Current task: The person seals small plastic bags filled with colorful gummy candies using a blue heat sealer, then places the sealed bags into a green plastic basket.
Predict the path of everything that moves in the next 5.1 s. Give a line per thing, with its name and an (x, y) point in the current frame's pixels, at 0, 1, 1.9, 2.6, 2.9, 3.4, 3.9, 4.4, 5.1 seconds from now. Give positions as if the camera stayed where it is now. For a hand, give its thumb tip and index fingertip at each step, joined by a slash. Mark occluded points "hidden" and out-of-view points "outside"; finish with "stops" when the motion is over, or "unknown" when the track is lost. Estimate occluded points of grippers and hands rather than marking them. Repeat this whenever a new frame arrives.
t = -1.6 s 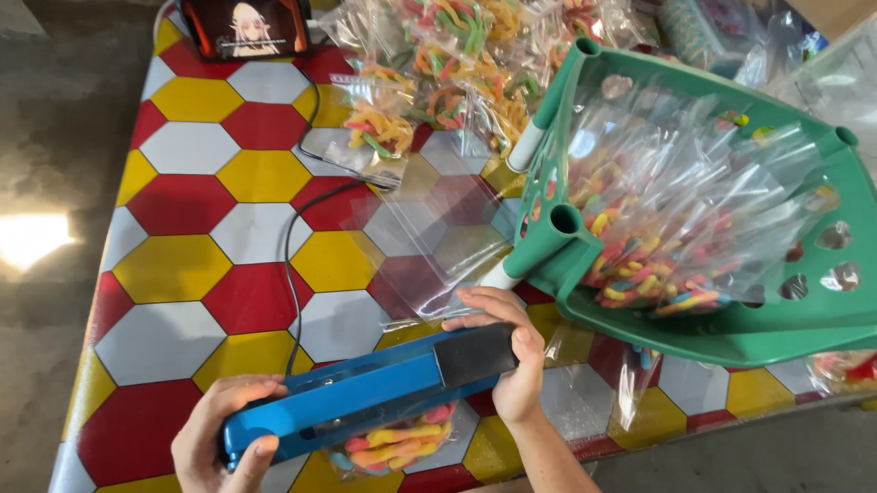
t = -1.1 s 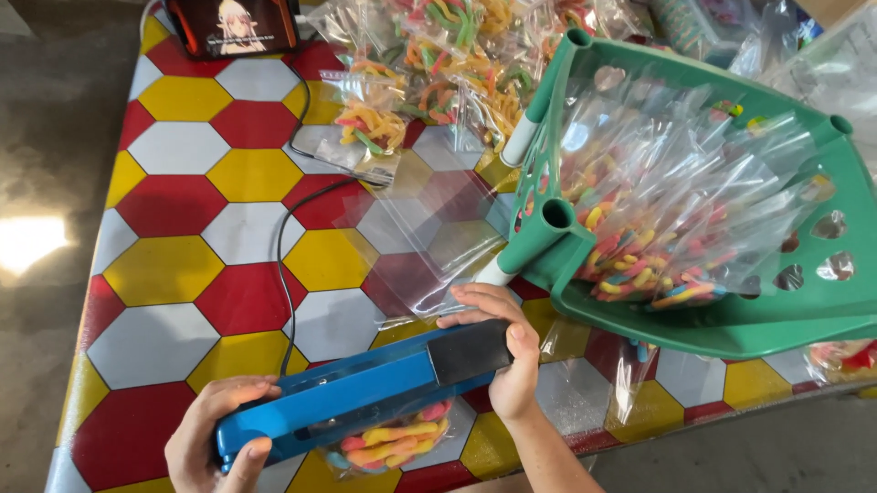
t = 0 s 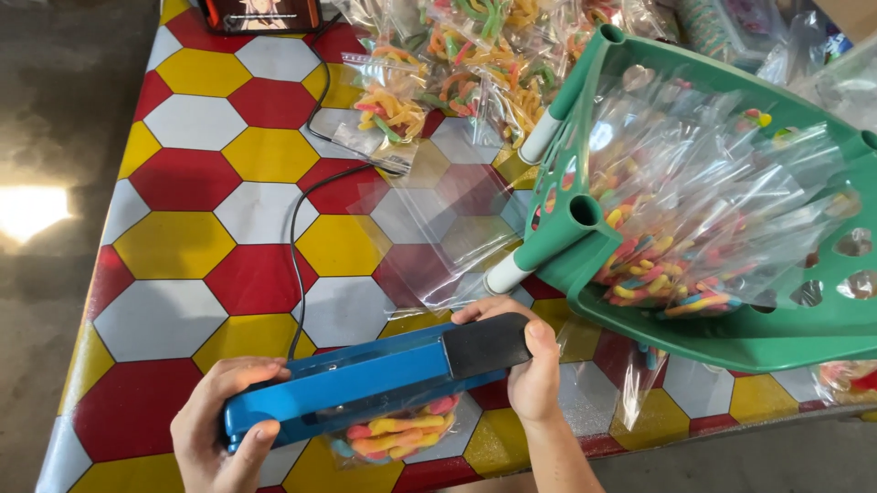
clear bag of gummy worms: (399, 426) (399, 426) (401, 424) (414, 467) (420, 486) hidden hidden hidden hidden
clear bag of gummy worms: hidden hidden hidden hidden hidden hidden hidden (731, 230) (533, 444)
left hand: (272, 418)/(274, 366) (276, 422)/(276, 375) (281, 424)/(276, 371) (426, 488)/(429, 477) outside outside unknown
right hand: (533, 320)/(473, 333) (343, 459)/(342, 389) (469, 350)/(455, 305) (443, 490)/outside outside/(428, 465) outside/(493, 492) (742, 224)/(749, 197) (758, 219)/(768, 221) (742, 470)/(735, 287)

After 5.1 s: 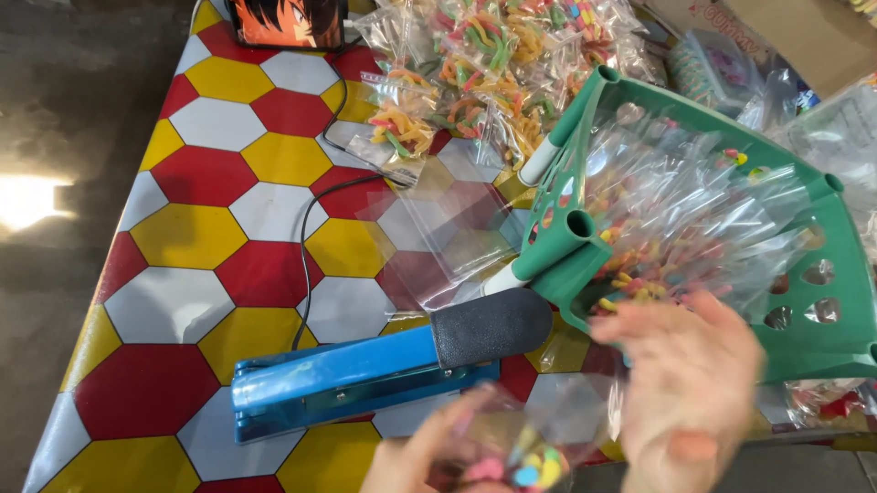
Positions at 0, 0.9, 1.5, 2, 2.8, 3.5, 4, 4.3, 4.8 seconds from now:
clear bag of gummy worms: (518, 445) (482, 445) (426, 419) (411, 424) (397, 419) (392, 432) stops
left hand: (519, 482)/(491, 377) (402, 439)/(422, 436) (364, 457)/(370, 427) (364, 442)/(355, 438) (294, 334)/(303, 315) (381, 358)/(394, 351) (362, 369)/(378, 354) (354, 373)/(371, 361) (349, 378)/(367, 377)
right hand: (702, 454)/(702, 301) (573, 415)/(531, 401) (505, 405)/(486, 401) (487, 417)/(473, 410) (433, 373)/(432, 368) (462, 353)/(452, 347) (458, 341)/(454, 344) stops

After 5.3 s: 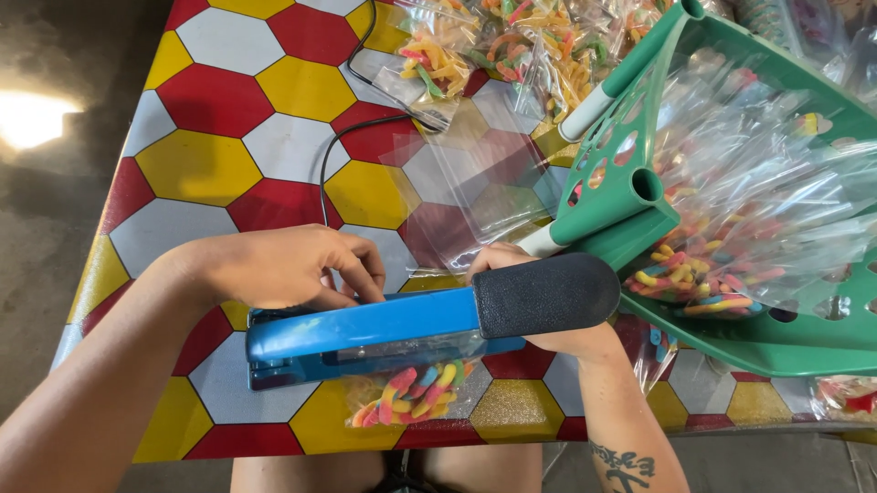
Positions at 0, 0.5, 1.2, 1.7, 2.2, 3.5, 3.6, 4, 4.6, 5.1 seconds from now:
left hand: (369, 312)/(386, 318) (360, 308)/(381, 320) (352, 288)/(372, 310) (305, 322)/(328, 309) (306, 333)/(320, 304) (300, 338)/(316, 309) (301, 337)/(316, 308) (301, 337)/(316, 308) (297, 334)/(313, 308) (294, 331)/(310, 308)
right hand: (480, 299)/(473, 296) (595, 373)/(584, 229) (559, 285)/(502, 246) (565, 290)/(494, 265) (568, 292)/(498, 272) (568, 295)/(497, 277) (567, 295)/(497, 276) (570, 295)/(495, 278) (566, 296)/(491, 280) (567, 294)/(488, 279)

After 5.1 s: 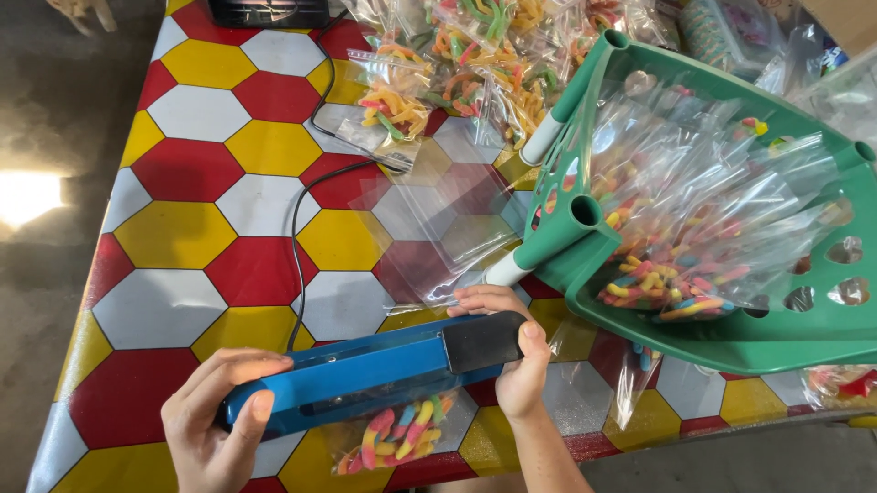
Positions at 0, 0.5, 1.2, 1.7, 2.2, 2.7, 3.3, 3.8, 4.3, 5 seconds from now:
clear bag of gummy worms: (393, 429) (393, 429) (393, 429) (393, 429) (393, 429) (393, 429) (393, 429) (393, 429) (377, 433) outside
left hand: (269, 392)/(287, 364) (307, 417)/(284, 362) (285, 418)/(277, 371) stops
right hand: (532, 323)/(457, 315) (532, 322)/(470, 325) (314, 475)/(313, 390) (470, 385)/(484, 363) (371, 382)/(375, 368) (347, 374)/(351, 381) (353, 379)/(345, 389) (481, 349)/(476, 341) (457, 385)/(452, 380) outside/(368, 474)

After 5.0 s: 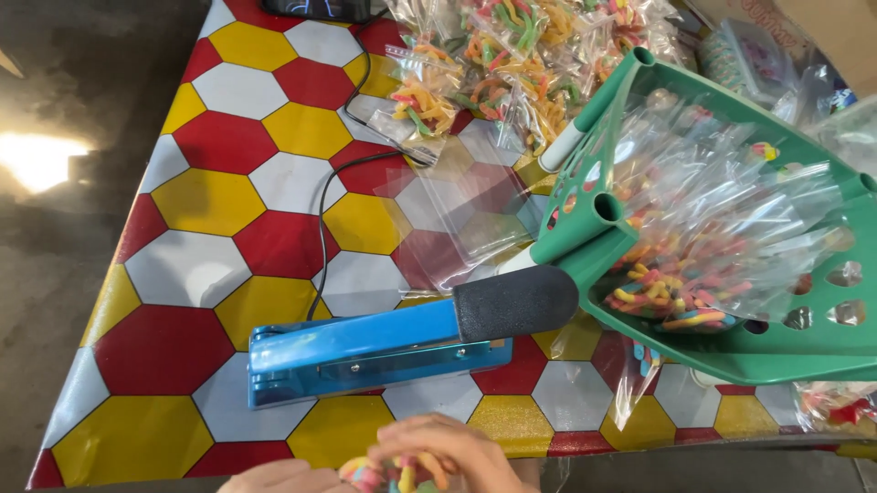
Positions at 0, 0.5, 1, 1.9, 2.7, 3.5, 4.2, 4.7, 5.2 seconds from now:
clear bag of gummy worms: (400, 472) (717, 283) hidden hidden hidden hidden hidden hidden hidden
clear bag of gummy worms: hidden hidden hidden hidden hidden (699, 262) (566, 464) (497, 445) (427, 412)
right hand: outside/(372, 448) (844, 350)/(799, 322) (668, 281)/(716, 252) (573, 356)/(562, 335) (517, 350)/(513, 323) (777, 252)/(782, 248) (722, 480)/(731, 463) (610, 431)/(598, 423) (517, 397)/(492, 397)

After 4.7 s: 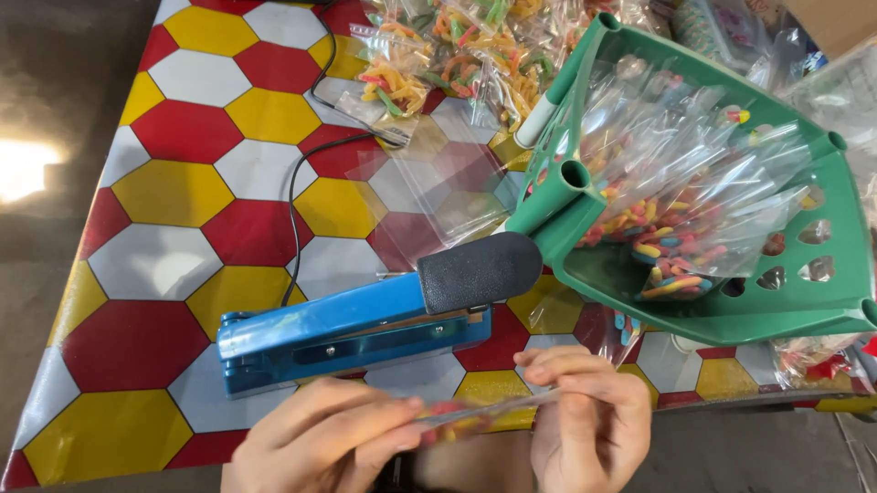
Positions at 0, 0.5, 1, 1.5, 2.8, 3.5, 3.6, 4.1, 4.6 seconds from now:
clear bag of gummy worms: (466, 415) (403, 390) (400, 392) (390, 387) (386, 383) (392, 384) stops
left hand: (410, 431)/(417, 406) (336, 400)/(337, 394) (346, 411)/(346, 384) (352, 385)/(348, 372) (344, 314)/(362, 308) (377, 313)/(382, 298) (387, 338)/(393, 312) (341, 322)/(360, 308) (343, 324)/(378, 315)
right hand: (578, 394)/(568, 388) (493, 370)/(469, 372) (476, 377)/(469, 361) (407, 372)/(402, 356) (443, 302)/(433, 289) (438, 300)/(428, 260) (436, 300)/(427, 257) (442, 300)/(428, 257) (440, 304)/(433, 252)

